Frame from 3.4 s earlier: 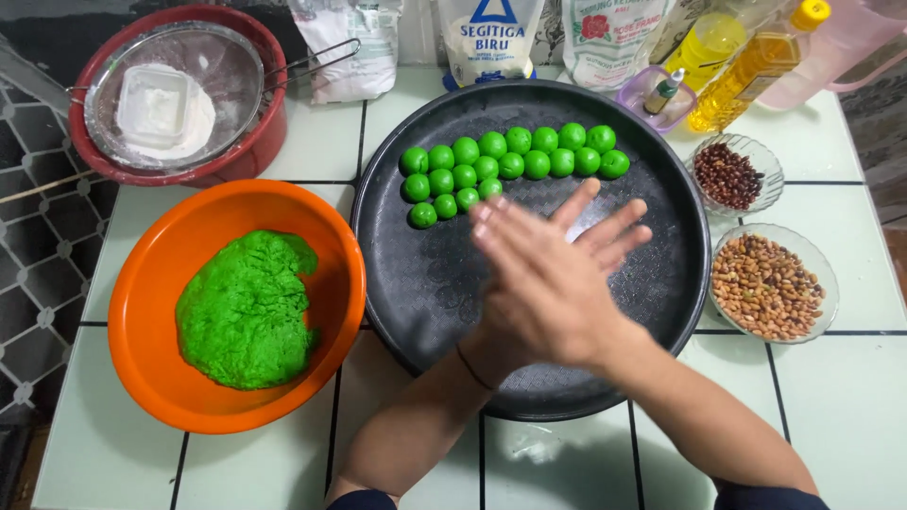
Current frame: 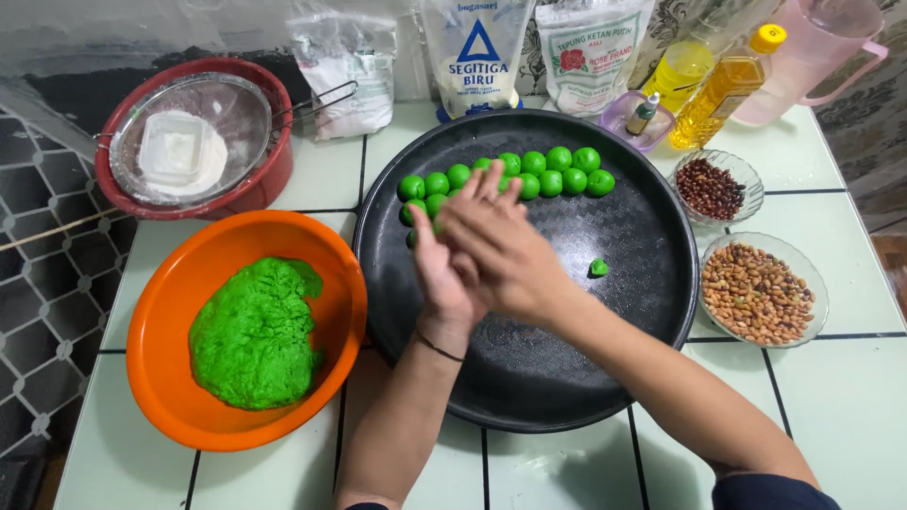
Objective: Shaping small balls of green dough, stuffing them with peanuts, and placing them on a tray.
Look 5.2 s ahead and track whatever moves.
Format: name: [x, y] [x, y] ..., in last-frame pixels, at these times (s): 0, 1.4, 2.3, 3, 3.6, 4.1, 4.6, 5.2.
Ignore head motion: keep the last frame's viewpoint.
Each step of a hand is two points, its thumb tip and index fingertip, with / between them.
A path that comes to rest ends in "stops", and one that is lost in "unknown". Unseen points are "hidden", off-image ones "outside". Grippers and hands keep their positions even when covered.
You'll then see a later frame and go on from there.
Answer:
small green dough ball: hidden hidden [494, 282] [523, 302] [520, 296] [510, 297] [515, 297] [488, 284]
left hand: [424, 204]/[493, 176] [451, 204]/[519, 186] [441, 219]/[505, 177] [472, 224]/[543, 197] [474, 227]/[546, 205] [475, 227]/[542, 192] [464, 223]/[537, 198] [425, 220]/[489, 186]
right hand: [450, 252]/[438, 210] [468, 256]/[460, 211] [633, 275]/[613, 199] [629, 275]/[571, 184] [612, 248]/[547, 168] [528, 298]/[468, 217] [559, 249]/[522, 180] [530, 299]/[505, 278]

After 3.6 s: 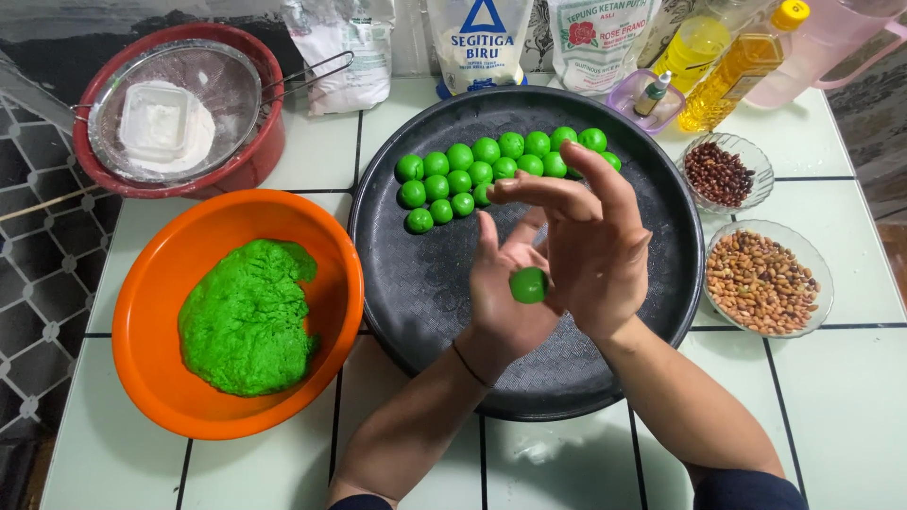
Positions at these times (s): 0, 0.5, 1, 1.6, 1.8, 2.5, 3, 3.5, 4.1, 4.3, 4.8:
small green dough ball: [529, 285] [523, 288] [527, 287] [498, 272] stops
left hand: [482, 212]/[559, 190] [484, 212]/[558, 176] [471, 208]/[550, 182] [432, 203]/[503, 169] [431, 203]/[503, 170] [436, 203]/[505, 175] [441, 199]/[510, 176] [442, 199]/[510, 176] [454, 201]/[527, 184] [454, 201]/[526, 183] [443, 202]/[509, 179]
right hand: [642, 240]/[570, 150] [550, 293]/[482, 201] [583, 240]/[540, 163] [544, 290]/[518, 268] [531, 297]/[506, 269] [537, 313]/[519, 271] [529, 318]/[516, 264] [536, 322]/[524, 267] [524, 331]/[512, 273] [521, 331]/[510, 276] [524, 339]/[513, 276]

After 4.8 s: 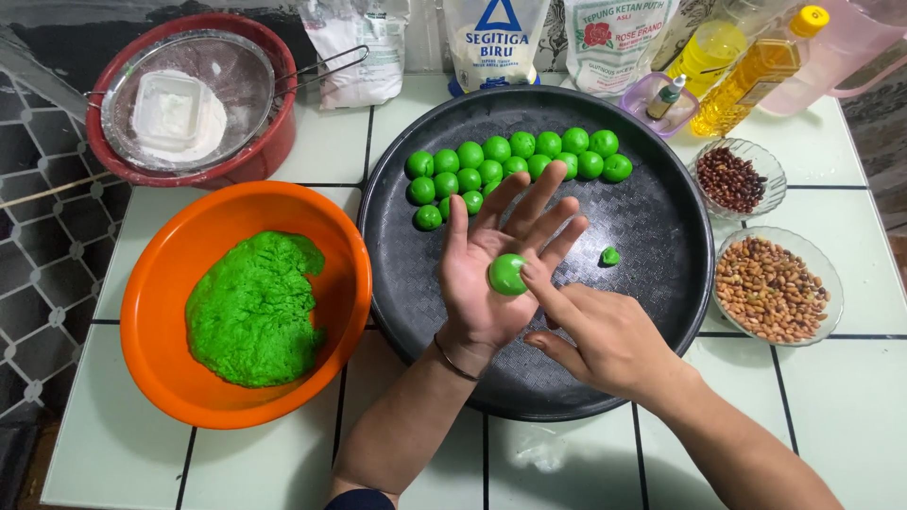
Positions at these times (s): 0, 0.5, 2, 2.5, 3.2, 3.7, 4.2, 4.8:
small green dough ball: [509, 273] [516, 275] [524, 279] [523, 272] [510, 269] [516, 270] [516, 270] [532, 256]
left hand: [454, 200]/[522, 179] [472, 201]/[541, 188] [464, 195]/[526, 179] [456, 199]/[534, 168] [455, 201]/[525, 172] [479, 203]/[544, 182] [486, 194]/[550, 179] [487, 181]/[543, 170]
right hand: [530, 340]/[522, 276] [530, 336]/[513, 277] [525, 298]/[522, 236] [520, 287]/[537, 215] [528, 286]/[523, 253] [529, 281]/[526, 270] [533, 272]/[527, 256] [558, 275]/[558, 254]

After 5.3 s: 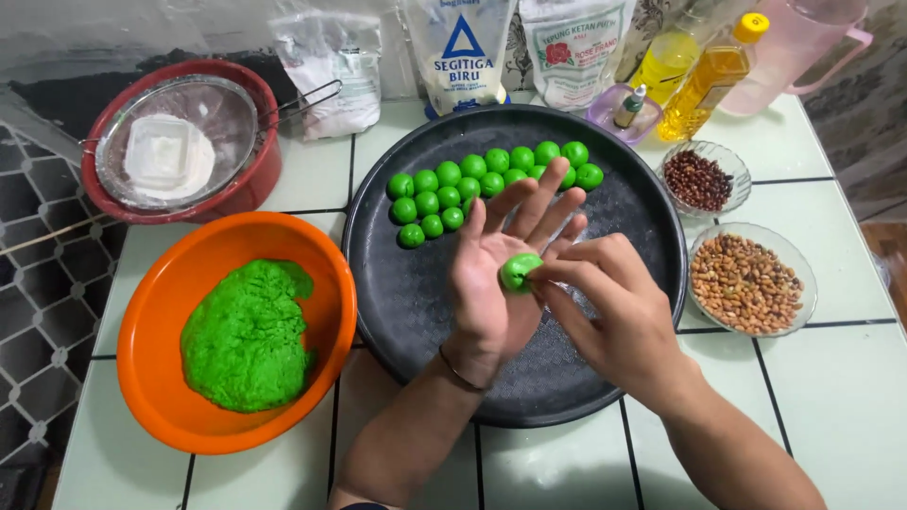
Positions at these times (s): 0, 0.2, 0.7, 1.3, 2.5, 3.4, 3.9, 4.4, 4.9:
small green dough ball: [520, 272] [518, 273] [515, 270] [503, 281] [531, 270] [551, 279] [515, 278] stops
left hand: [474, 200]/[529, 184] [476, 206]/[533, 189] [481, 209]/[535, 196] [458, 210]/[509, 197] [477, 212]/[527, 194] [499, 210]/[551, 196] [463, 215]/[511, 201] [465, 209]/[511, 198] [489, 210]/[530, 207]
right hand: [540, 281]/[537, 264] [529, 284]/[529, 265] [521, 286]/[512, 271] [526, 290]/[519, 262] [554, 280]/[555, 269] [579, 284]/[577, 267] [561, 291]/[554, 266] [559, 328]/[548, 272] [550, 323]/[535, 287]

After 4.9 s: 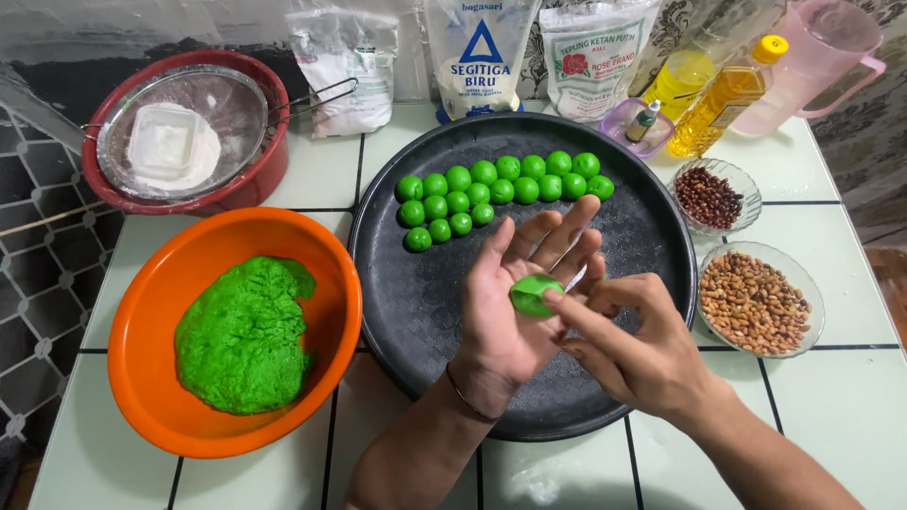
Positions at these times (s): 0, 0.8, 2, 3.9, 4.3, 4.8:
small green dough ball: [536, 295] [548, 311] [533, 311] hidden hidden hidden
left hand: [510, 222]/[554, 221] [532, 236]/[579, 240] [484, 222]/[547, 201] [533, 280]/[529, 239] [489, 229]/[566, 209] [499, 224]/[537, 206]
right hand: [566, 341]/[553, 303] [572, 342]/[548, 308] [539, 327]/[542, 299] [511, 322]/[499, 267] [507, 316]/[499, 261] [471, 306]/[462, 249]

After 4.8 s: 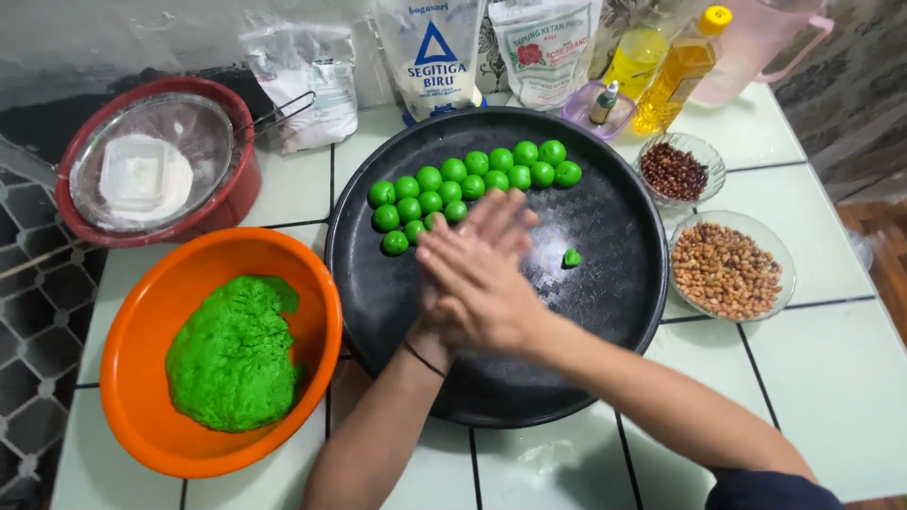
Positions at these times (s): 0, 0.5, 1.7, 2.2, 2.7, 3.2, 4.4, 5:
left hand: [461, 218]/[497, 197] [452, 213]/[510, 195] [418, 184]/[492, 161] [448, 218]/[526, 194] [454, 215]/[507, 183] [437, 223]/[504, 193] [396, 236]/[473, 203] [409, 237]/[471, 192]
right hand: [435, 300]/[422, 245] [461, 244]/[449, 205] [446, 252]/[435, 209] [461, 246]/[450, 199] [444, 254]/[427, 211] [461, 272]/[447, 228] [451, 308]/[443, 236] [487, 309]/[473, 261]

